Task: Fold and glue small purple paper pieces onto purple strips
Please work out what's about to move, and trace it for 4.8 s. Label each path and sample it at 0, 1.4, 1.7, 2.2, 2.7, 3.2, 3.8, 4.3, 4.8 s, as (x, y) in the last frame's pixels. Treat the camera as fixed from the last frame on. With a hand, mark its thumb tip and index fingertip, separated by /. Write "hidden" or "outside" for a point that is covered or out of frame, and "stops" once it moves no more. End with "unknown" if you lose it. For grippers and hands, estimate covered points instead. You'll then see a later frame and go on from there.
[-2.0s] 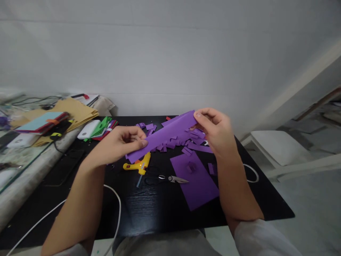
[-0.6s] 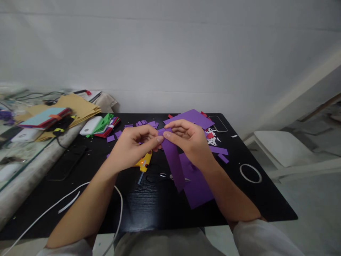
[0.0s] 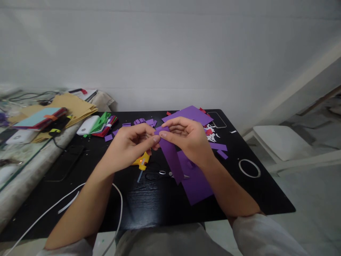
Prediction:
long folded purple paper strip: (171, 153) (176, 157) (176, 157) (175, 155) (173, 151) (173, 154) (171, 155) (159, 133) (160, 139)
left hand: (162, 138)/(157, 142) (159, 141)/(161, 136) (159, 141)/(163, 136) (155, 135)/(153, 139) (153, 133)/(150, 139) (153, 134)/(151, 139) (159, 132)/(157, 135) (135, 114)/(133, 121) (145, 127)/(146, 124)
right hand: (158, 134)/(163, 127) (157, 141)/(160, 130) (158, 140)/(161, 130) (156, 138)/(161, 130) (160, 134)/(165, 129) (160, 131)/(161, 132) (154, 138)/(156, 139) (166, 131)/(168, 137) (169, 135)/(174, 141)

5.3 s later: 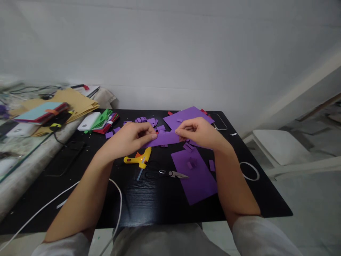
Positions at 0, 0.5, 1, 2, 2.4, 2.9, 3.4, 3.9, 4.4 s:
long folded purple paper strip: (163, 139) (157, 137) (164, 128) (167, 121) (169, 126) (165, 133) (159, 136) (158, 147) (159, 148)
left hand: (158, 136)/(154, 140) (159, 130)/(156, 136) (149, 128)/(145, 133) (146, 117)/(150, 117) (158, 128)/(163, 123) (162, 133)/(160, 132) (162, 126)/(157, 131) stops
right hand: (173, 131)/(176, 138) (167, 127)/(167, 121) (179, 117)/(182, 116) (180, 115)/(183, 117) (177, 118)/(180, 120) (173, 117)/(178, 114) (168, 118)/(171, 123) (165, 123)/(169, 126) (165, 123)/(169, 127)

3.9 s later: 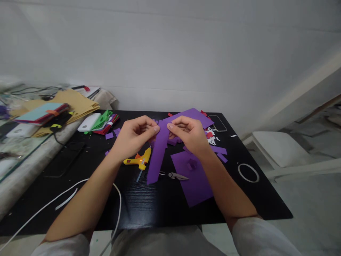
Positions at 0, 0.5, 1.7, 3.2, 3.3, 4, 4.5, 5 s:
long folded purple paper strip: (158, 149) (159, 149) (151, 150) (162, 138) (155, 146) (147, 145) (143, 153) (143, 155)
left hand: (161, 127)/(157, 132) (162, 126)/(158, 134) (168, 127)/(164, 133) (161, 146)/(162, 139) (162, 135)/(163, 135) (169, 132)/(162, 138) (167, 132)/(162, 138) (166, 131)/(162, 136)
right hand: (165, 125)/(169, 128) (165, 125)/(169, 128) (163, 126)/(168, 126) (186, 111)/(186, 114) (174, 119)/(175, 122) (165, 126)/(167, 130) (165, 127)/(166, 131) (164, 130)/(167, 130)

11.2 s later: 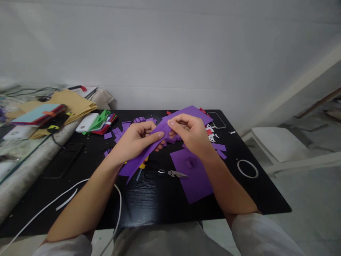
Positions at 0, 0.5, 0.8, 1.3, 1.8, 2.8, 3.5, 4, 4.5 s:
long folded purple paper strip: (148, 148) (146, 151) (151, 147) (149, 147) (149, 148) (163, 136) (169, 143) (170, 142) (171, 149)
left hand: (167, 134)/(161, 139) (167, 135)/(162, 141) (169, 137)/(165, 142) (167, 138)/(164, 145) (167, 139)/(162, 148) (147, 123)/(143, 118) (159, 129)/(153, 132) (160, 129)/(153, 135) (164, 134)/(156, 142)
right hand: (165, 121)/(168, 126) (161, 127)/(166, 134) (165, 123)/(170, 130) (160, 131)/(167, 134) (160, 134)/(165, 136) (165, 143)/(165, 137) (153, 133)/(154, 134) (155, 131)/(159, 137) (158, 130)/(160, 130)

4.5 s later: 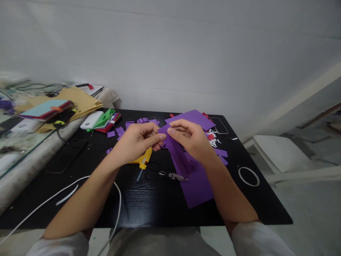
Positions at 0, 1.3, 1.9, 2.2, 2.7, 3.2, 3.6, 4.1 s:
long folded purple paper strip: (176, 151) (176, 158) (179, 159) (178, 159) (179, 159) (179, 159) (177, 158) (175, 154)
left hand: (170, 136)/(160, 143) (165, 136)/(165, 132) (167, 138)/(169, 134) (167, 139)/(169, 135) (166, 141)/(169, 136) (167, 141)/(169, 136) (162, 136)/(163, 133) (160, 132)/(158, 137)
right hand: (164, 132)/(166, 131) (165, 132)/(166, 134) (163, 135)/(164, 134) (163, 136)/(164, 135) (164, 139)/(164, 137) (164, 139)/(165, 136) (162, 138)/(165, 136) (161, 135)/(162, 135)

